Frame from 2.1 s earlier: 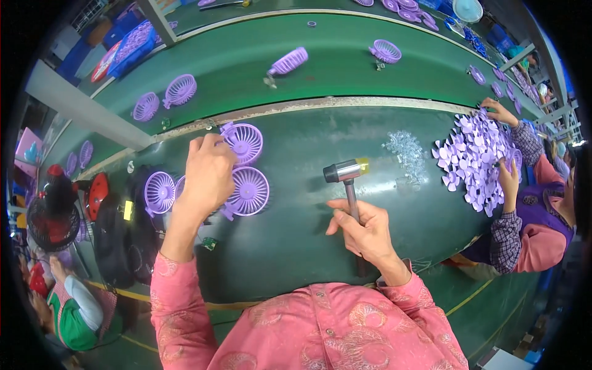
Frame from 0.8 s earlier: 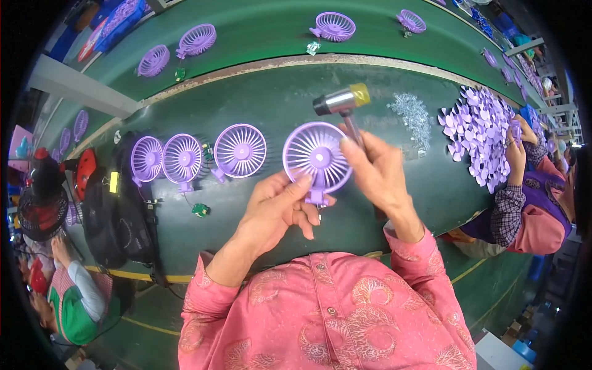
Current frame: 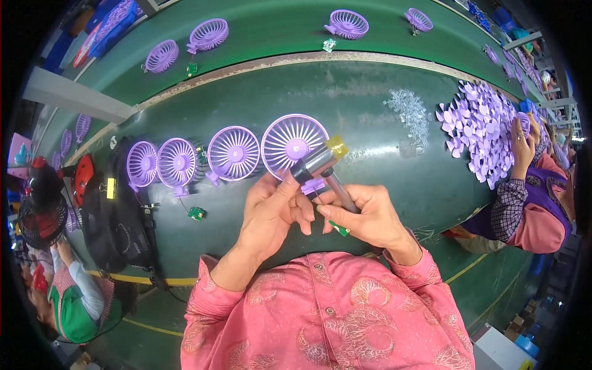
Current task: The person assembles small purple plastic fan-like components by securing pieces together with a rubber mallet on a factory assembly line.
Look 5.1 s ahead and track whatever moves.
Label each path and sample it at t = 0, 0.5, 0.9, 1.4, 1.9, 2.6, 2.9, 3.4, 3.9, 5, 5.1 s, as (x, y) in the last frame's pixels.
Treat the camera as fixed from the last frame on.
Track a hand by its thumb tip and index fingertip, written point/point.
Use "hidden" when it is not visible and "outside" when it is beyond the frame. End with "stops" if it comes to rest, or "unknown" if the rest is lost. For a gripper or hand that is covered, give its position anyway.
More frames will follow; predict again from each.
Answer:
rubber mallet with black and yellow head: (332, 181) (312, 204) (319, 222) (310, 233) (328, 174) (335, 180) (311, 204) (382, 130) (353, 132) (425, 139) (425, 142)
purple fan grille with wired circuit board: (295, 148) (291, 149) (305, 152) (322, 163) (298, 144) (301, 145) (320, 146) (327, 166) (320, 172) (315, 179) (316, 185)
purple fan grille with wired circuit board: (209, 34) (209, 34) (209, 34) (209, 34) (209, 34) (209, 34) (209, 34) (209, 34) (297, 45) (293, 122) (293, 122)
left hand: (292, 174)/(304, 170) (309, 191)/(304, 168) (310, 199)/(267, 155) (310, 211)/(265, 153) (296, 182)/(269, 147) (296, 182)/(269, 143) (316, 177)/(297, 150) (291, 63)/(293, 40) (279, 94)/(274, 95) (311, 210)/(320, 194) (314, 207)/(318, 194)
right hand: (323, 209)/(317, 203) (325, 217)/(316, 192) (328, 211)/(323, 185) (325, 222)/(315, 196) (316, 206)/(319, 178) (337, 196)/(338, 185) (331, 202)/(327, 183) (357, 150)/(354, 157) (346, 153)/(358, 163) (418, 147)/(418, 150) (417, 150)/(418, 153)

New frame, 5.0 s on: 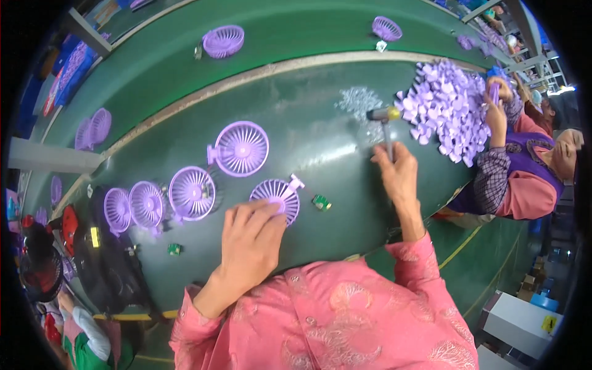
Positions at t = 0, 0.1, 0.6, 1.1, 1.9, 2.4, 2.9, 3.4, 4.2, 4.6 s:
rubber mallet with black and yellow head: (387, 137) (387, 140) (360, 145) (323, 164) (315, 164) (320, 168) (337, 158) (379, 138) (351, 134) (351, 135)
purple fan grille with wired circuit board: (276, 202) (277, 208) (277, 207) (284, 216) (281, 214) (277, 220) (284, 215) (247, 63) (248, 35) (248, 35)
purple fan grille with wired circuit board: (100, 126) (100, 126) (100, 126) (100, 126) (100, 126) (100, 126) (100, 126) (100, 126) (235, 151) (306, 202)
left hand: (277, 232)/(282, 216) (279, 229)/(280, 216) (295, 224)/(269, 185) (293, 234)/(277, 190) (293, 231)/(271, 185) (290, 235)/(269, 191) (297, 232)/(273, 186) (232, 80)/(225, 53) (289, 195)/(287, 192) (271, 214)/(244, 176)
right hand: (379, 146)/(381, 149) (380, 149)/(383, 152) (349, 161)/(351, 157) (314, 180)/(303, 189) (305, 196)/(295, 190) (301, 204)/(297, 199) (311, 202)/(306, 195) (354, 153)/(350, 145) (334, 155)/(322, 147) (338, 154)/(326, 155)

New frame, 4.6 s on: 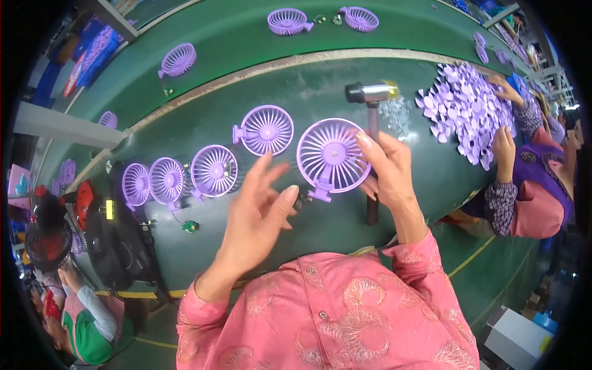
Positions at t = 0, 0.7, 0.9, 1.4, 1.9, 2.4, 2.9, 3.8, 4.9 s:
rubber mallet with black and yellow head: (373, 120) (346, 118) (334, 114) (319, 174) (330, 173) (319, 199) (374, 149) (360, 172) (392, 142)
purple fan grille with wired circuit board: (334, 155) (330, 170) (323, 168) (288, 158) (301, 158) (302, 162) (327, 185) (324, 178) (316, 183)
left hand: (291, 191)/(267, 154) (308, 183)/(329, 191) (313, 186)/(331, 193) (288, 176)/(306, 181) (299, 180)/(311, 178) (306, 180)/(320, 188) (318, 220)/(314, 203) (328, 208)/(336, 187) (316, 218)/(317, 184)
right hand: (360, 137)/(347, 139) (335, 136)/(331, 146) (326, 137)/(326, 149) (310, 203)/(315, 198) (343, 198)/(335, 185) (334, 206)/(326, 191) (346, 177)/(348, 172) (371, 191)/(370, 176) (375, 163)/(374, 159)

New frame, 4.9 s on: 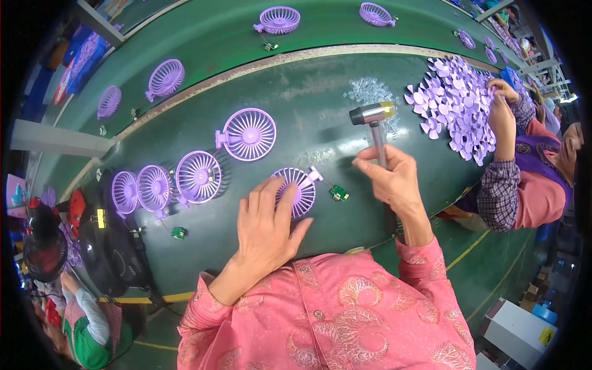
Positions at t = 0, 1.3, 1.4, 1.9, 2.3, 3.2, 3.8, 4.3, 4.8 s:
rubber mallet with black and yellow head: (378, 141) (348, 161) (347, 161) (342, 167) (345, 177) (368, 149) (337, 130) (333, 134) (316, 132)
purple fan grille with wired circuit board: (292, 191) (305, 211) (303, 211) (294, 211) (295, 208) (360, 1) stops
purple fan grille with wired circuit board: (166, 78) (166, 78) (166, 78) (166, 78) (166, 78) (244, 43) (312, 159) (298, 172) (284, 166)
left hand: (302, 221)/(300, 188) (314, 230)/(302, 185) (313, 229)/(297, 184) (308, 226)/(288, 182) (310, 223)/(281, 174) (227, 69)/(222, 69) (318, 211)/(321, 206) (302, 183)/(315, 180) (296, 183)/(310, 182)
right hand: (361, 163)/(360, 159) (335, 177)/(324, 187) (336, 177)/(324, 186) (324, 193)/(328, 192) (330, 197)/(331, 196) (350, 169)/(348, 160) (332, 146)/(341, 154) (327, 158)/(341, 167) (315, 156)/(324, 149)

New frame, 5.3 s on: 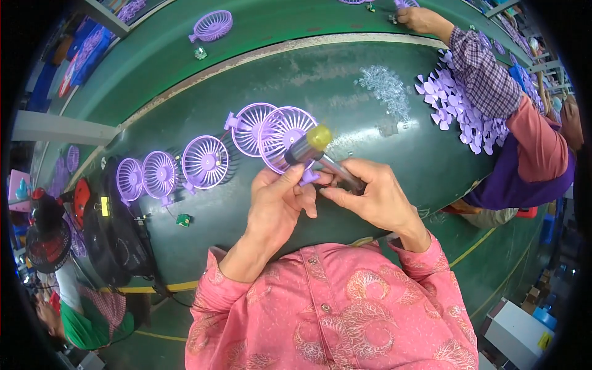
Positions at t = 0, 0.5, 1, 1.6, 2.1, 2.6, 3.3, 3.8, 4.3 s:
rubber mallet with black and yellow head: (327, 162) (340, 154) (324, 204) (363, 137) (394, 152) (366, 111) (383, 120) (355, 138) (358, 139)
purple fan grille with wired circuit board: (289, 140) (293, 145) (323, 154) (319, 171) (315, 167) (307, 177) (323, 174) (316, 186) (313, 183)
left hand: (296, 159)/(312, 163) (298, 166)/(311, 164) (317, 167)/(330, 180) (336, 197)/(335, 176) (326, 196)/(328, 176) (312, 205)/(315, 185) (328, 199)/(308, 159) (322, 207)/(306, 161) (319, 203)/(295, 156)
right hand: (329, 194)/(330, 174) (344, 187)/(343, 169) (345, 199)/(332, 177) (356, 152)/(367, 154) (390, 171)/(390, 154) (361, 125)/(362, 129) (369, 143)/(369, 145) (345, 155)/(337, 165) (342, 161)/(329, 162)

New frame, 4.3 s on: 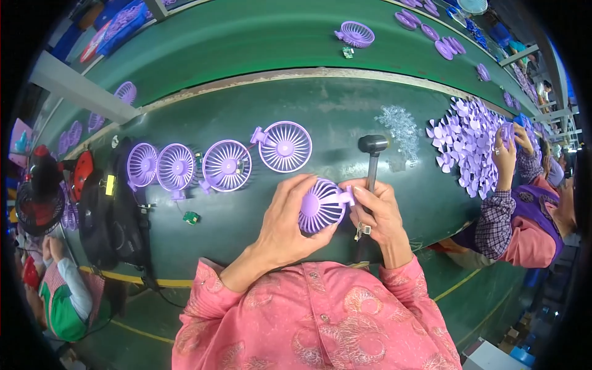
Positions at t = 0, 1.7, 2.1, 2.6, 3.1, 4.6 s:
rubber mallet with black and yellow head: (372, 171) (385, 154) (391, 136) (400, 131) (404, 131) (331, 185)
purple fan grille with wired circuit board: (285, 146) (285, 146) (285, 146) (321, 183) (246, 145) (246, 145)
purple fan grille with wired circuit board: (320, 205) (262, 21) stops
purple fan grille with wired circuit board: (125, 92) (247, 116) (349, 144) (366, 153) (379, 154) (309, 147)
left hand: (328, 224)/(316, 178) (340, 124)/(328, 133) (266, 148)/(273, 139) (317, 211)/(311, 196) (260, 175)/(254, 143) (306, 177)/(306, 166)
right hand: (355, 189)/(342, 188) (361, 165)/(359, 146) (377, 156)/(372, 159) (382, 146)/(375, 150) (385, 148)/(380, 153) (344, 198)/(342, 187)

